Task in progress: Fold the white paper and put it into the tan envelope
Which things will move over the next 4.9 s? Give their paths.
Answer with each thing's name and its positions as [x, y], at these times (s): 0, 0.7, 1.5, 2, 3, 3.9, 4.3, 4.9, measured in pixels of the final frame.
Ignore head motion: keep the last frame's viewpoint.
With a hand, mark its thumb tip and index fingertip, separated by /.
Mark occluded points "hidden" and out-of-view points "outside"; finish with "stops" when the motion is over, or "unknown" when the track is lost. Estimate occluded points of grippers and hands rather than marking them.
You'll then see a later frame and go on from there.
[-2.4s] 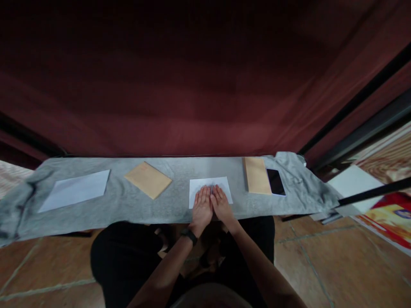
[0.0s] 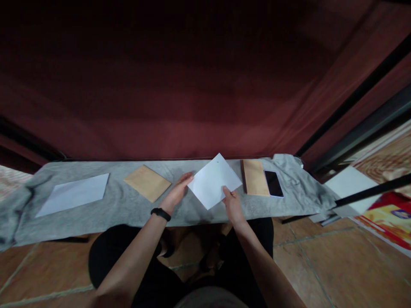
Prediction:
folded white paper: [215, 181] [211, 194] [211, 194] [211, 194] [211, 194] [211, 196] [212, 189] [212, 188]
left hand: [192, 176]/[194, 174] [199, 200]/[200, 200] [222, 193]/[222, 186] [211, 186]/[211, 178] [201, 214]/[206, 206] [197, 215]/[205, 206] [198, 196]/[200, 198] [199, 193]/[200, 194]
right hand: [225, 189]/[220, 184] [219, 189]/[220, 180] [221, 195]/[222, 185] [221, 205]/[219, 194] [224, 215]/[218, 206] [228, 212]/[218, 206] [226, 195]/[223, 197] [225, 192]/[224, 188]

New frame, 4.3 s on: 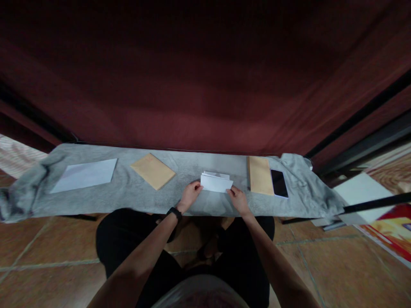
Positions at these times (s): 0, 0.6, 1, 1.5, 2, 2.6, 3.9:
left hand: [201, 188]/[202, 190] [202, 185]/[203, 186] [202, 187]/[200, 180] [202, 188]/[201, 182] [212, 193]/[215, 185] [220, 209]/[221, 196] [224, 193]/[224, 184]
right hand: [229, 190]/[226, 191] [228, 187]/[228, 183] [228, 188]/[230, 182] [228, 189]/[229, 183] [227, 189]/[226, 184] [214, 194]/[212, 188] [224, 197]/[223, 186]

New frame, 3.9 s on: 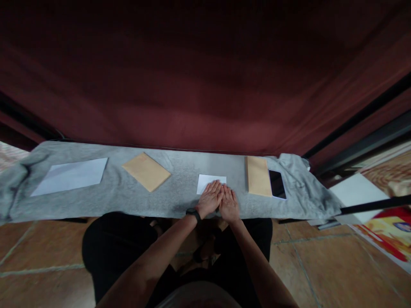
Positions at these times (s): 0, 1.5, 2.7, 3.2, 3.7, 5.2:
left hand: [221, 194]/[222, 186] [214, 190]/[210, 178] [213, 199]/[215, 189] [219, 205]/[222, 195] [201, 204]/[202, 192] [203, 195]/[206, 200]
right hand: [221, 199]/[221, 188] [218, 191]/[220, 181] [225, 203]/[225, 193] [228, 205]/[225, 194] [227, 203]/[225, 192] [224, 195]/[227, 186]

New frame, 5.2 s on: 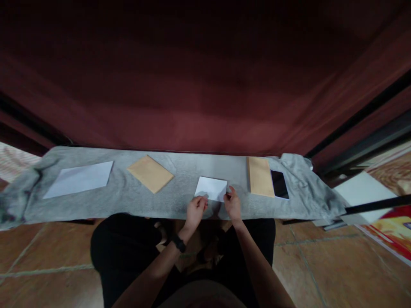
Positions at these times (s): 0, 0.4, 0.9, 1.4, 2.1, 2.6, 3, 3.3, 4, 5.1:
left hand: [206, 196]/[208, 201] [210, 205]/[210, 193] [205, 198]/[205, 187] [208, 191]/[205, 181] [210, 210]/[214, 201] [212, 210]/[215, 202] [208, 206]/[211, 198] [205, 206]/[209, 197] [209, 206]/[209, 196] [213, 193]/[209, 181]
right hand: [226, 195]/[228, 186] [220, 196]/[220, 187] [210, 197]/[212, 186] [220, 197]/[223, 187] [201, 192]/[202, 185] [210, 193]/[211, 183] [215, 206]/[214, 195] [208, 209]/[208, 198] [221, 210]/[220, 199] [222, 209]/[221, 199]

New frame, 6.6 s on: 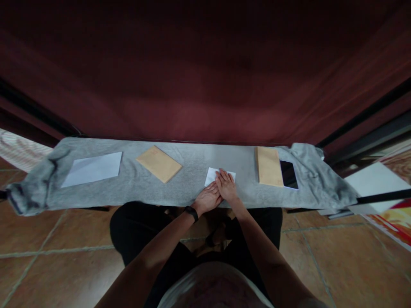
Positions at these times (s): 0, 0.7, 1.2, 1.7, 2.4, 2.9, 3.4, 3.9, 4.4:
left hand: [223, 198]/[225, 189] [221, 196]/[220, 183] [215, 194]/[211, 181] [229, 194]/[230, 185] [218, 182]/[216, 173] [214, 182]/[216, 174] [218, 183]/[214, 172] [217, 184]/[213, 173] [217, 190]/[215, 178]
right hand: [217, 180]/[216, 172] [231, 187]/[233, 177] [233, 188]/[235, 178] [232, 188]/[234, 179] [231, 186]/[233, 176] [217, 181]/[219, 173] [226, 184]/[231, 175] [231, 186]/[235, 176] [234, 187]/[236, 177]

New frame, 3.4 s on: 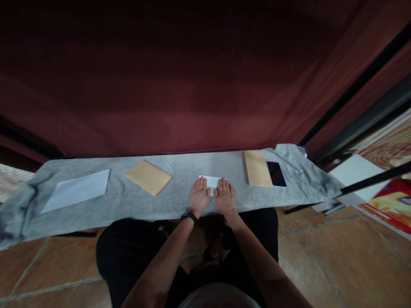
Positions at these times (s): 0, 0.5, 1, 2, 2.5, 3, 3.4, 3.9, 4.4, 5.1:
left hand: [209, 190]/[205, 180] [208, 192]/[203, 182] [208, 197]/[206, 186] [205, 203]/[201, 193] [207, 200]/[207, 193] [212, 202]/[209, 192] [210, 200]/[206, 190] [213, 193]/[209, 182] [210, 194]/[209, 183] [214, 194]/[211, 183]
right hand: [217, 190]/[221, 181] [222, 192]/[225, 182] [225, 193]/[226, 183] [224, 201]/[226, 191] [226, 196]/[228, 187] [215, 200]/[218, 189] [220, 201]/[223, 189] [220, 199]/[223, 189] [210, 191]/[210, 183] [218, 191]/[219, 181]

